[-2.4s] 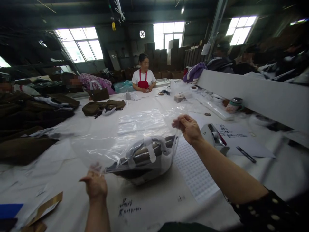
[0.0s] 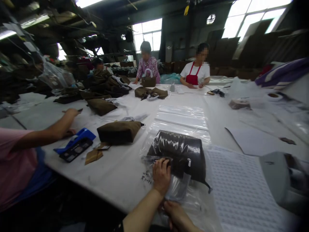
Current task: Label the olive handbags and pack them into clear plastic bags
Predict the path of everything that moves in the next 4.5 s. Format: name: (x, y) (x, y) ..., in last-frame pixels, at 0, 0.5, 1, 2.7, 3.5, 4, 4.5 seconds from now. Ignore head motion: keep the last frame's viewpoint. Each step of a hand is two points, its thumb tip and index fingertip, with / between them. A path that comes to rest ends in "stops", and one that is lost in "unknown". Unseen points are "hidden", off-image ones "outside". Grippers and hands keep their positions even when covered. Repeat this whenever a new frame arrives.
olive handbag: (179, 157) (178, 154) (176, 152) (182, 154) (181, 154) (180, 169) (177, 167)
clear plastic bag: (176, 168) (175, 168) (172, 157) (181, 165) (179, 164) (177, 175) (173, 176)
left hand: (167, 166)/(167, 162) (170, 170)/(170, 160) (173, 168)/(171, 157) (170, 227)/(172, 199) (157, 200)/(161, 201) (148, 192)/(151, 194) (167, 180)/(166, 162)
right hand: (160, 201)/(157, 211) (307, 208)/(303, 205) outside (208, 191)/(203, 187) (205, 194)/(203, 190) (199, 188)/(197, 187) (195, 195)/(194, 196)

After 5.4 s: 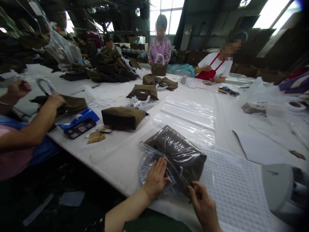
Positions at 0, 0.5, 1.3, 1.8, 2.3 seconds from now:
olive handbag: (175, 158) (169, 149) (168, 152) (174, 156) (175, 156)
clear plastic bag: (171, 163) (170, 155) (168, 159) (170, 163) (169, 161)
left hand: (170, 179)/(167, 161) (167, 169)/(166, 156) (168, 170)/(163, 155) (167, 173)/(162, 157) (163, 172)/(161, 158)
right hand: (190, 188)/(192, 183) outside (308, 227)/outside (164, 161)/(168, 161) (180, 140)/(183, 129)

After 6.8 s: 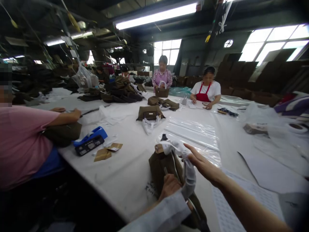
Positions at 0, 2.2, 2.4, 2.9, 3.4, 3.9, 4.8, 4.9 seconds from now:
olive handbag with hang tag: (173, 184) (198, 215) (196, 212) (184, 207) (185, 192) (184, 187) (185, 191) (185, 191)
left hand: (186, 184)/(188, 187) (165, 193)/(163, 182) (167, 195)/(155, 176) (156, 200)/(149, 175) (174, 180)/(179, 167) (179, 176)/(181, 165) (183, 187)/(186, 172) (181, 178)/(183, 166)
right hand: (189, 152)/(184, 146) outside (252, 227)/(244, 212) (207, 227)/(219, 213) (198, 188)/(196, 173) (185, 183)/(185, 168) (197, 182)/(198, 170) (199, 182)/(200, 171)

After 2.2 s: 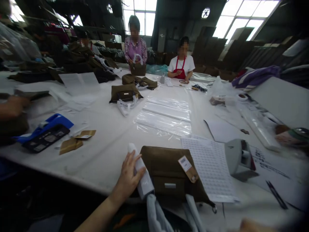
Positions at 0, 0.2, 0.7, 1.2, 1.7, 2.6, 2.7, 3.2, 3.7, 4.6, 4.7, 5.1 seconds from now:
olive handbag with hang tag: (170, 173) (168, 170) (158, 169) (160, 164) (161, 165) (160, 163) (159, 163) stops
left hand: (141, 165)/(140, 156) (144, 166)/(132, 153) (134, 173)/(126, 154) (150, 152)/(154, 140) (155, 148)/(157, 139) (159, 156)/(161, 143) (156, 149)/(158, 139) (156, 140)/(159, 136) (155, 139)/(157, 135) (152, 132)/(151, 131) (148, 126)/(148, 129) (125, 133)/(122, 131)
right hand: (235, 216)/(215, 192) (206, 169)/(203, 161) (177, 179)/(186, 167) (170, 153)/(169, 142) (161, 152)/(161, 141) (171, 149)/(172, 140) (172, 149)/(173, 140) (172, 146)/(174, 139) (172, 145)/(174, 139) (171, 145)/(174, 140) (172, 146)/(174, 140) (180, 147)/(182, 141)

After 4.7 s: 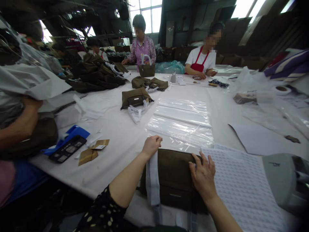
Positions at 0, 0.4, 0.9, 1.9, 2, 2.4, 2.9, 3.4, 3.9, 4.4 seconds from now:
clear plastic bag: hidden hidden hidden (178, 129) (178, 129) (178, 129) (181, 128) (178, 128) (179, 125) (181, 122)
left hand: (162, 139)/(162, 142) (137, 150)/(133, 145) (165, 165)/(162, 152) (143, 151)/(146, 149) (142, 152)/(145, 151) (143, 152)/(146, 151) (159, 125)/(159, 126) (169, 116)/(166, 119) (165, 108)/(165, 110) (163, 126)/(160, 125)
right hand: (191, 163)/(193, 155) (204, 168)/(205, 158) (201, 161)/(199, 158) (195, 156)/(193, 154) (194, 156)/(193, 157) (214, 148)/(213, 152) (209, 137)/(209, 138) (191, 127)/(190, 129) (201, 117)/(202, 119) (200, 134)/(207, 136)

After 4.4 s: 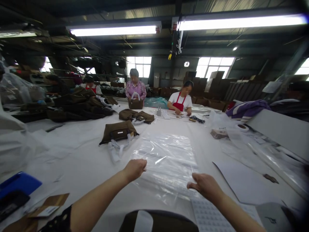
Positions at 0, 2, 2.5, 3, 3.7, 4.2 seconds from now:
olive handbag with hang tag: (159, 222) hidden hidden outside outside (161, 192)
clear plastic bag: (167, 169) hidden hidden hidden outside (164, 195)

